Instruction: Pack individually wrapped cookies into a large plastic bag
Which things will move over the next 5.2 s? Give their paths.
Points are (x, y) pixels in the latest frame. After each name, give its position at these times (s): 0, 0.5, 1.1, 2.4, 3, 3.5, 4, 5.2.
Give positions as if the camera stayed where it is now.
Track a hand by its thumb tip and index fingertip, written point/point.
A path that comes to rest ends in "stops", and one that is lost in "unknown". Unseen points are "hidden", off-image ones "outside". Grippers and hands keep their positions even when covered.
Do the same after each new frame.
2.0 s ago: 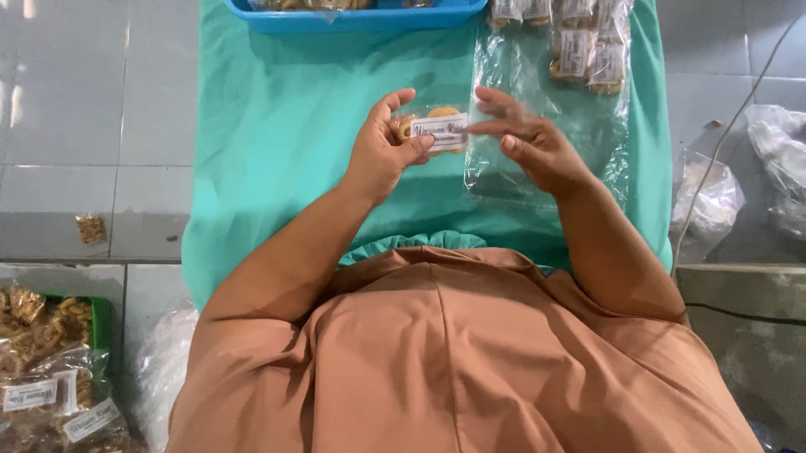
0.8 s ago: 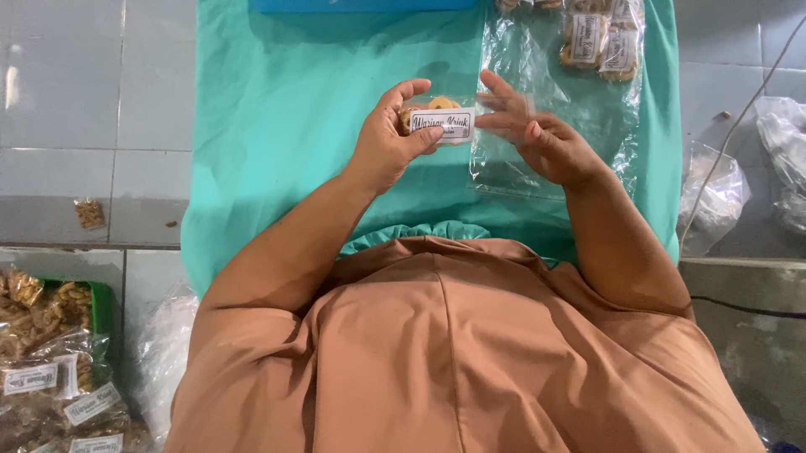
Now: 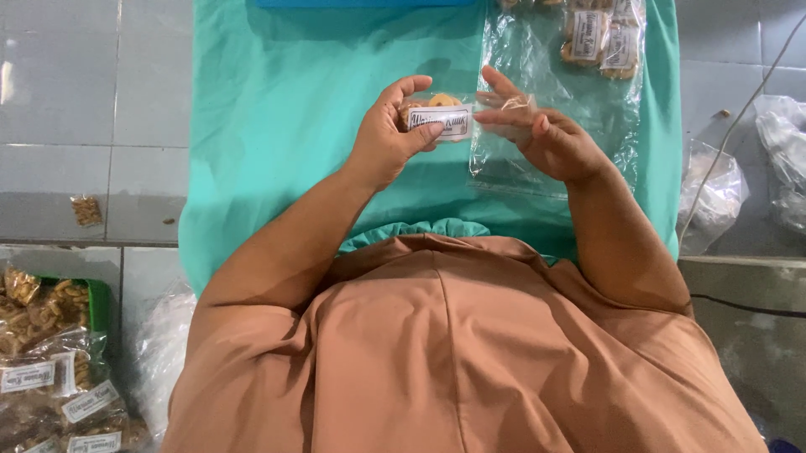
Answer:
small labeled cookie packet: (436, 118) (437, 126) (442, 125) (457, 139) (458, 143) (463, 118) (463, 100) (464, 129)
left hand: (435, 133)/(426, 83) (437, 135)/(431, 88) (445, 130)/(433, 103) (458, 140)/(456, 120) (449, 126)/(448, 118) (444, 124)/(447, 124) (457, 146)/(434, 92) (464, 144)/(457, 114)
right hand: (537, 122)/(487, 126) (530, 128)/(479, 133) (481, 134)/(479, 108) (478, 129)/(480, 119) (481, 127)/(480, 124) (482, 124)/(481, 127) (488, 130)/(497, 124) (467, 144)/(473, 115)

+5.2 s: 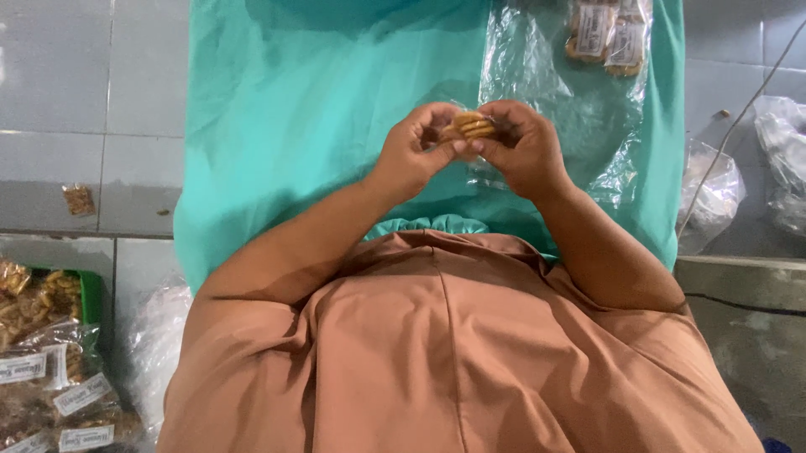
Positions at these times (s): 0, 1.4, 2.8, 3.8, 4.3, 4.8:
small labeled cookie packet: (470, 127) (463, 149) (567, 77) (571, 131) (540, 81) (533, 67)
large clear plastic bag: (565, 83) (565, 83) (565, 83) (579, 74) stops
left hand: (470, 143)/(464, 112) (454, 166)/(445, 94) (490, 183)/(502, 147) (528, 148)/(540, 126) (523, 153)/(533, 128) (514, 159)/(525, 135)
right hand: (473, 143)/(480, 114) (484, 163)/(479, 108) (583, 104)/(601, 66) (575, 141)/(581, 134) (547, 95)/(569, 84) (552, 79)/(554, 70)

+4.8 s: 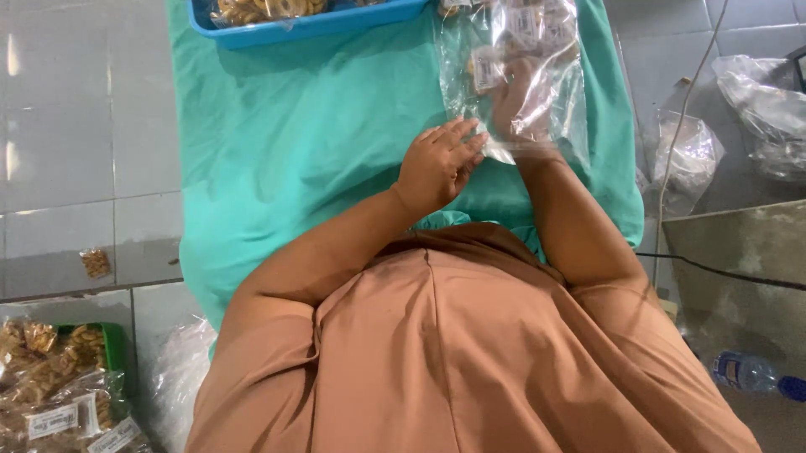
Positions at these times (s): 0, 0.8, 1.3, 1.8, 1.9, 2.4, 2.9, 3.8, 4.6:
small labeled cookie packet: (487, 68) (491, 34) (490, 25) (488, 27) (488, 27) (488, 27) (482, 29) (489, 28) (489, 28)
left hand: (479, 155)/(483, 132) (476, 162)/(482, 142) (471, 164)/(476, 144) (469, 166)/(474, 146) (469, 166)/(474, 147) (472, 169)/(477, 149) (468, 176)/(473, 154) (409, 123)/(410, 99) (314, 93)/(315, 80)
right hand: (506, 75)/(505, 67) (477, 66)/(482, 60) (490, 69)/(492, 52) (486, 78)/(517, 53) (486, 80)/(519, 56) (504, 78)/(547, 49) (478, 77)/(478, 46) (423, 150)/(436, 131) outside

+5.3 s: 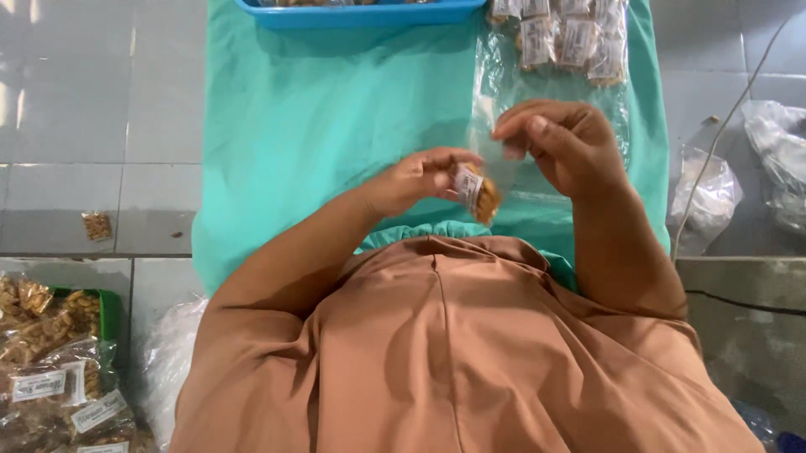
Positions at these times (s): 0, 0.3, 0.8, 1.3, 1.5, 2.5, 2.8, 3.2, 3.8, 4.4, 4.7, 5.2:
small labeled cookie packet: (476, 191) (464, 166) (453, 151) (442, 142) (441, 141) (447, 153) (449, 152) (446, 153) (444, 140) (448, 135) (445, 130) (443, 142)
left hand: (441, 177)/(473, 158) (452, 183)/(467, 158) (444, 170)/(451, 143) (435, 164)/(443, 135) (431, 159)/(437, 130) (443, 162)/(448, 143) (444, 162)/(449, 141) (441, 161)/(448, 140) (441, 152)/(444, 123) (449, 163)/(447, 138) (443, 155)/(438, 129) (435, 142)/(433, 113)
right hand: (532, 124)/(506, 133) (550, 105)/(530, 102) (524, 111)/(532, 101) (527, 105)/(536, 94) (537, 106)/(538, 72) (500, 153)/(482, 145) (500, 153)/(487, 148) (499, 152)/(483, 144) (484, 137)/(485, 110) (474, 145)/(473, 115) (462, 157)/(459, 130) (457, 164)/(453, 136)

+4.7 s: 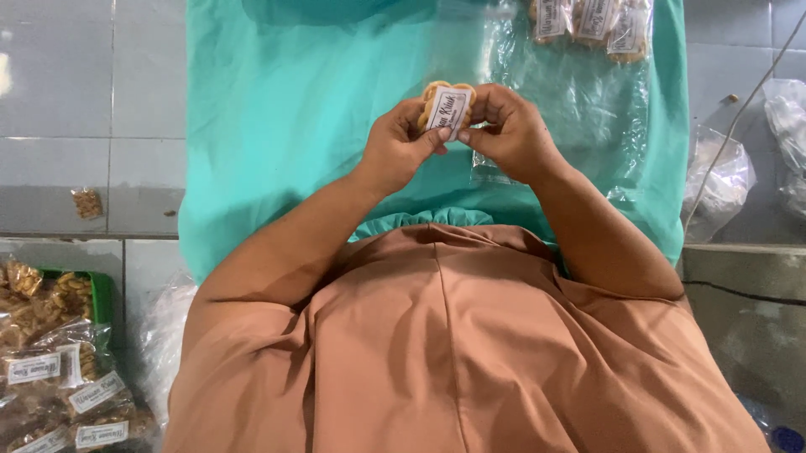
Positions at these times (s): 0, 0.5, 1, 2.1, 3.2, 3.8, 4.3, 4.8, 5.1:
small labeled cookie packet: (447, 109) (444, 122) (444, 139) (451, 100) (453, 110) (456, 126) (443, 113) (504, 80) (574, 111)
left hand: (444, 136)/(440, 108) (436, 123)/(434, 90) (434, 113)/(444, 114) (440, 133)/(440, 125) (423, 112)/(423, 90) (446, 145)/(437, 86) (446, 139)/(436, 111) (450, 139)/(446, 112) (503, 195)/(529, 161)
right hand: (464, 139)/(462, 110) (459, 146)/(455, 116) (463, 126)/(465, 116) (482, 113)/(485, 116) (466, 125)/(468, 112) (476, 135)/(480, 90) (447, 140)/(456, 107) (519, 117)/(524, 89) (602, 148)/(607, 103)

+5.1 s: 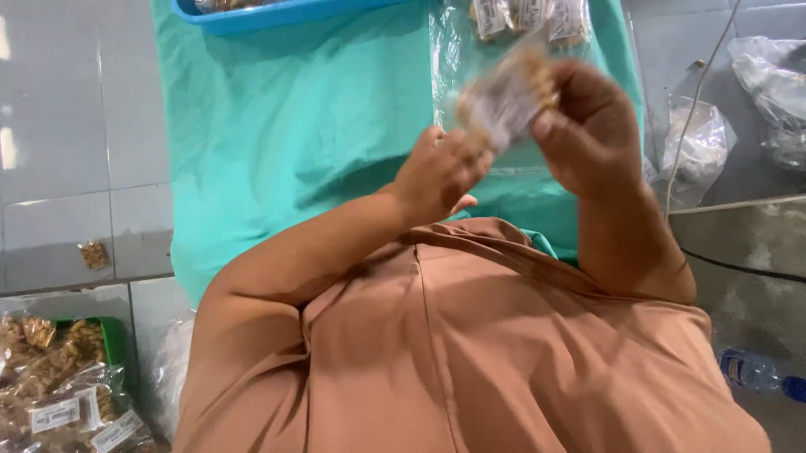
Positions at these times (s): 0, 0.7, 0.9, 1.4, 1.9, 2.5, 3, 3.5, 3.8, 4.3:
small labeled cookie packet: (506, 101) (525, 151) (514, 133) (515, 121) (483, 101) (478, 83) (455, 38) (453, 35) (448, 23) (447, 25)
large clear plastic bag: (516, 67) (515, 58) (510, 60) (507, 56) (503, 50) (506, 57) (512, 57) stops
left hand: (474, 190)/(493, 154) (479, 133)/(479, 123) (480, 130)/(483, 115) (476, 135)/(482, 118) (473, 137)/(478, 123) (471, 147)/(472, 141) (466, 158)/(472, 147) (461, 161)/(466, 150) (460, 164)/(466, 152) (457, 165)/(457, 156)
right hand: (538, 131)/(535, 89) (533, 157)/(536, 146) (533, 138)/(530, 130) (535, 133)/(535, 117) (505, 114)/(506, 107) (496, 103)/(499, 92) (472, 59)/(473, 48) (468, 78)/(461, 66) (466, 79)/(457, 62) (514, 71)/(498, 26)

